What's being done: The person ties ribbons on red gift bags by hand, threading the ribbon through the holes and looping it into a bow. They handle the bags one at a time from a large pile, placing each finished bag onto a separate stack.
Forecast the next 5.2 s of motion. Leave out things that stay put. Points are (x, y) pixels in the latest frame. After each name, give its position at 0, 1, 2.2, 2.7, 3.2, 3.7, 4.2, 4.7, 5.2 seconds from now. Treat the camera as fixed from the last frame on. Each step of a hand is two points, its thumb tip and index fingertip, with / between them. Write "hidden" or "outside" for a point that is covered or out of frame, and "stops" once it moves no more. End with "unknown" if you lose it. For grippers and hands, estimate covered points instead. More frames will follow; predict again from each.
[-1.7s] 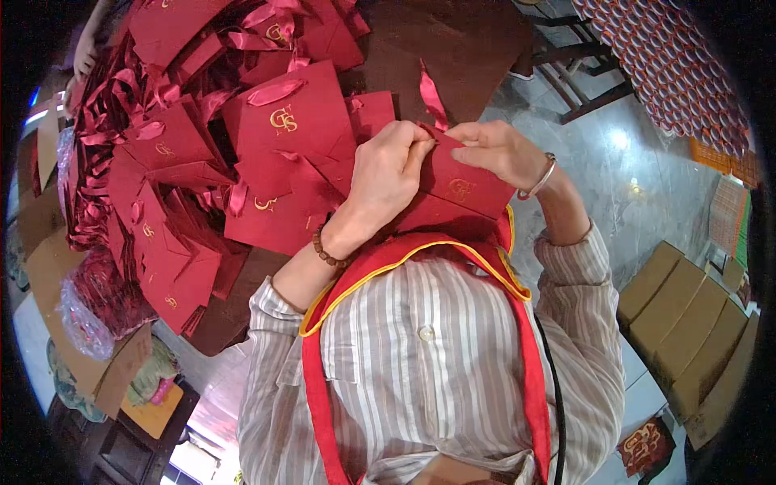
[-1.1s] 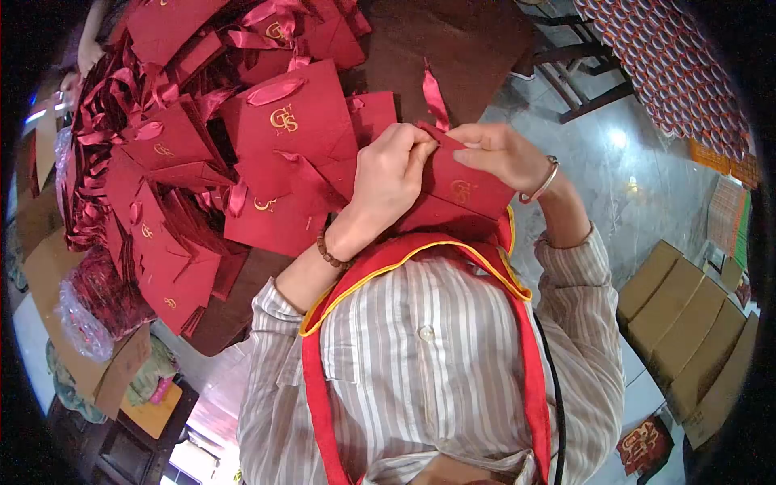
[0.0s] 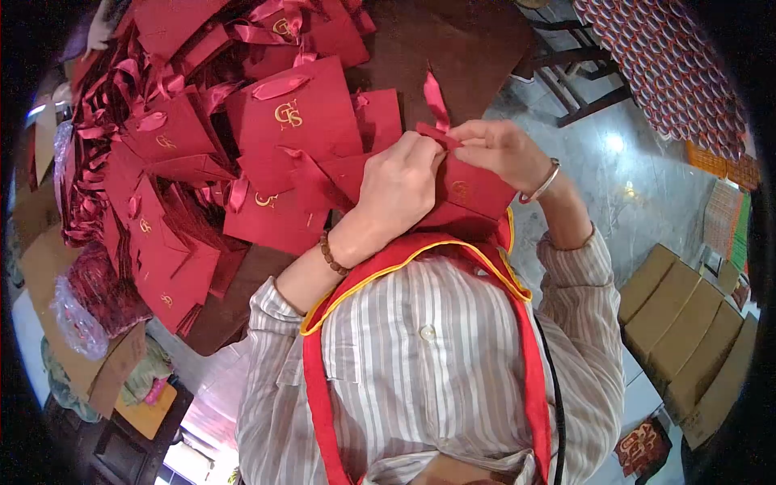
red gift bag with gold logo: (466, 187) (459, 196) (471, 199) (467, 197) (478, 199) (478, 200) (468, 189) stops
pink satin ribbon: (435, 102) (435, 104) (447, 104) (451, 104) (453, 103) (454, 104) (455, 103) (459, 111) (434, 175)
left hand: (435, 156)/(435, 152) (439, 175)/(438, 167) (450, 176)/(448, 169) (440, 174)/(447, 166) (451, 177)/(450, 173) (449, 176)/(453, 169) (445, 155)/(444, 143) (449, 137)/(452, 133) (449, 148)/(444, 150)
right hand: (458, 156)/(442, 141) (465, 157)/(453, 144) (469, 166)/(463, 148) (468, 167)/(463, 152) (471, 166)/(466, 154) (471, 167)/(463, 151) (471, 158)/(465, 140) (486, 155)/(464, 151) (474, 165)/(464, 157)

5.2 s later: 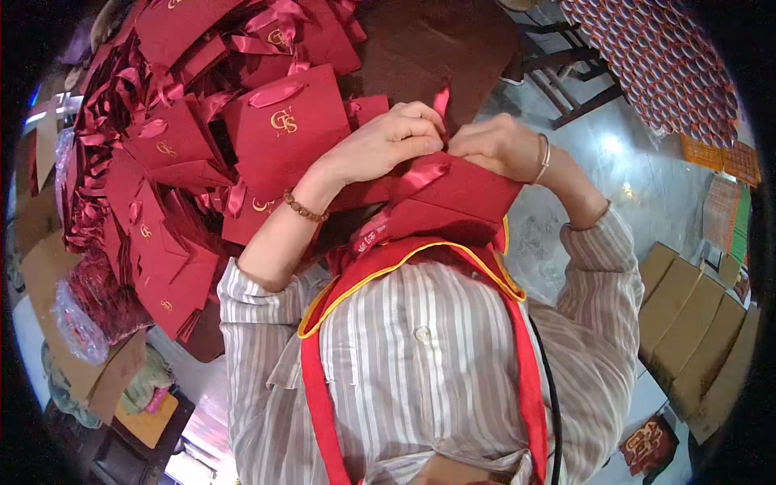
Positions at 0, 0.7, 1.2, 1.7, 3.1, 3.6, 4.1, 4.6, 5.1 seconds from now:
red gift bag with gold logo: (458, 194) (458, 188) (462, 186) (465, 185) (453, 184) (448, 184) (458, 173) (457, 189) (456, 188)
pink satin ribbon: (424, 176) (426, 175) (433, 160) (443, 156) (416, 195) (445, 207) (438, 161) (477, 145) (446, 136)
left hand: (437, 149)/(434, 151) (428, 143)/(424, 153) (427, 136)/(428, 126) (422, 176)/(431, 148) (380, 239)/(391, 231) (442, 282)/(456, 272) (474, 205)/(471, 199) (466, 152)/(466, 143) (437, 133)/(448, 124)
right hand: (463, 165)/(453, 158) (509, 142)/(510, 130) (497, 180)/(500, 175) (511, 163)/(491, 166) (505, 173)/(484, 161) (493, 169)/(480, 164) (492, 170)/(483, 165) (488, 179)/(484, 174) (504, 170)/(487, 167)

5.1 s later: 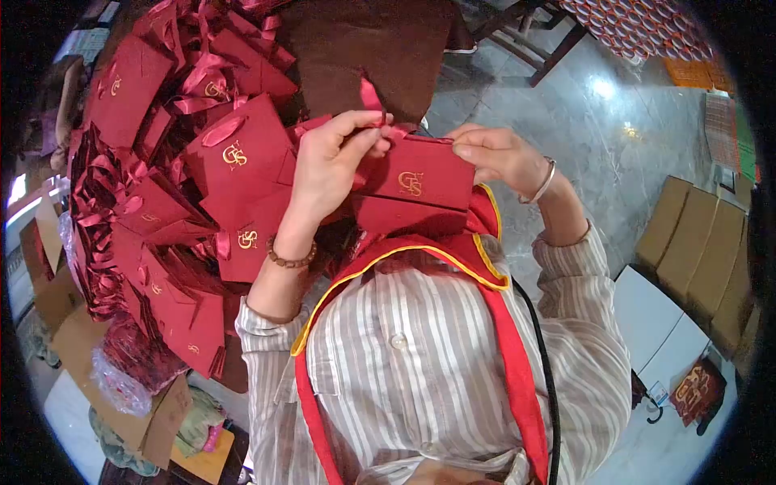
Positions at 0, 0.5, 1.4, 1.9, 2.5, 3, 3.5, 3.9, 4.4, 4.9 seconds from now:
red gift bag with gold logo: (415, 182) (424, 176) (419, 181) (429, 184) (432, 183) (424, 179) (427, 184) stops
pink satin ribbon: (386, 133) (400, 178) (358, 155) (359, 154) (364, 152) (358, 154) (353, 161) (357, 162) (359, 162) (363, 156)
left hand: (375, 133)/(385, 120) (414, 179)/(415, 166) (403, 166)/(401, 158) (423, 162)/(416, 159) (424, 164)/(422, 156) (407, 168)/(407, 157) (425, 166)/(420, 163) (426, 172)/(420, 169) (422, 169)/(418, 168) (425, 164)/(421, 163)
right hand: (458, 149)/(444, 150) (451, 158)/(446, 156) (443, 161)/(431, 157) (450, 162)/(432, 151) (453, 166)/(438, 153) (444, 157)/(435, 154) (443, 170)/(431, 154) stops

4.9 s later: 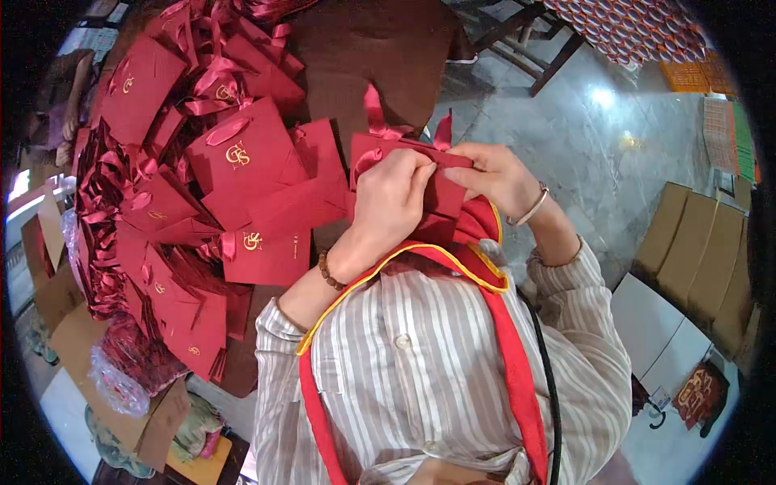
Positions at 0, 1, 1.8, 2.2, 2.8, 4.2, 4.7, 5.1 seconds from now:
red gift bag with gold logo: (432, 187) (432, 188) (443, 191) (430, 193) (430, 192) (427, 196) (427, 197) (438, 202)
pink satin ribbon: (369, 159) (367, 156) (369, 162) (401, 140) (380, 134) (378, 131) (377, 131) (366, 172)
right hand: (450, 173)/(437, 161) (454, 166)/(439, 163) (455, 173)/(440, 164) (453, 179)/(441, 166) (445, 181)/(434, 171) (445, 182)/(431, 171) (439, 180)/(429, 172) (443, 188)/(443, 180)

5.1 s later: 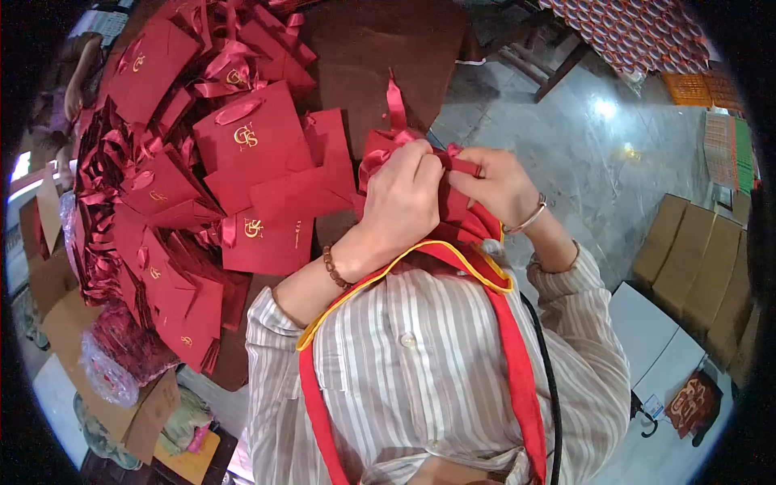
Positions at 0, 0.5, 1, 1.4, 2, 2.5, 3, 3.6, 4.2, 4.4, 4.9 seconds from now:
pink satin ribbon: (376, 160) (372, 155) (381, 156) (395, 117) (378, 150) stops
right hand: (452, 180)/(451, 173) (454, 169)/(445, 169) (457, 179)/(450, 162) (455, 177)/(445, 166) (462, 169)/(451, 162) (458, 174)/(452, 155) (455, 179)/(447, 162) (453, 177)/(446, 159) (461, 174)/(455, 161) (461, 179)/(455, 169) (460, 180)/(447, 169)

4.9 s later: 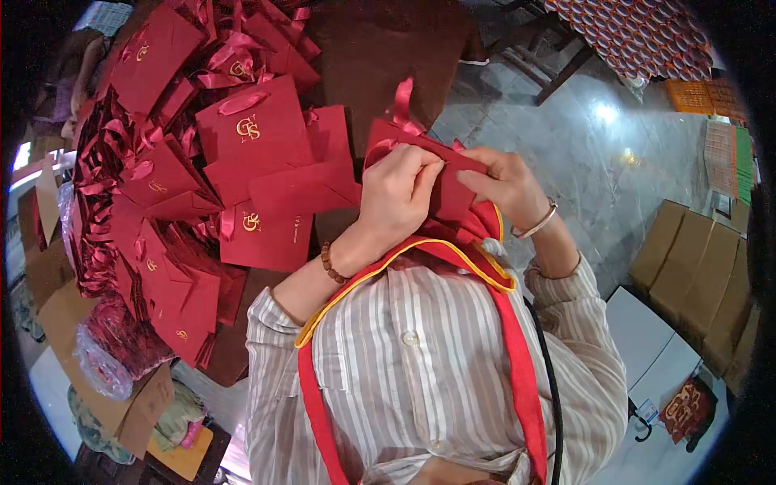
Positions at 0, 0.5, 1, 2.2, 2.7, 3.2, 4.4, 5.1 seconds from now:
red gift bag with gold logo: (445, 186) (442, 186) (444, 188) (438, 191) (432, 195) (418, 198) (374, 193) (371, 201)
pink satin ribbon: (381, 149) (377, 150) (378, 150) (397, 121) (410, 168) (403, 186) (408, 155) (437, 129)
left hand: (436, 163)/(432, 161) (432, 165)/(428, 164) (431, 168)/(429, 167) (433, 175)/(428, 165) (430, 170)/(418, 157) (407, 160)/(398, 166) (394, 73)/(395, 83) (468, 55)/(460, 60)
right hand: (462, 178)/(449, 167) (458, 176)/(444, 167) (457, 182)/(445, 163) (453, 184)/(447, 154) (447, 191)/(447, 179) (434, 195)/(434, 179) (422, 204)/(419, 192) (423, 206)/(427, 195)

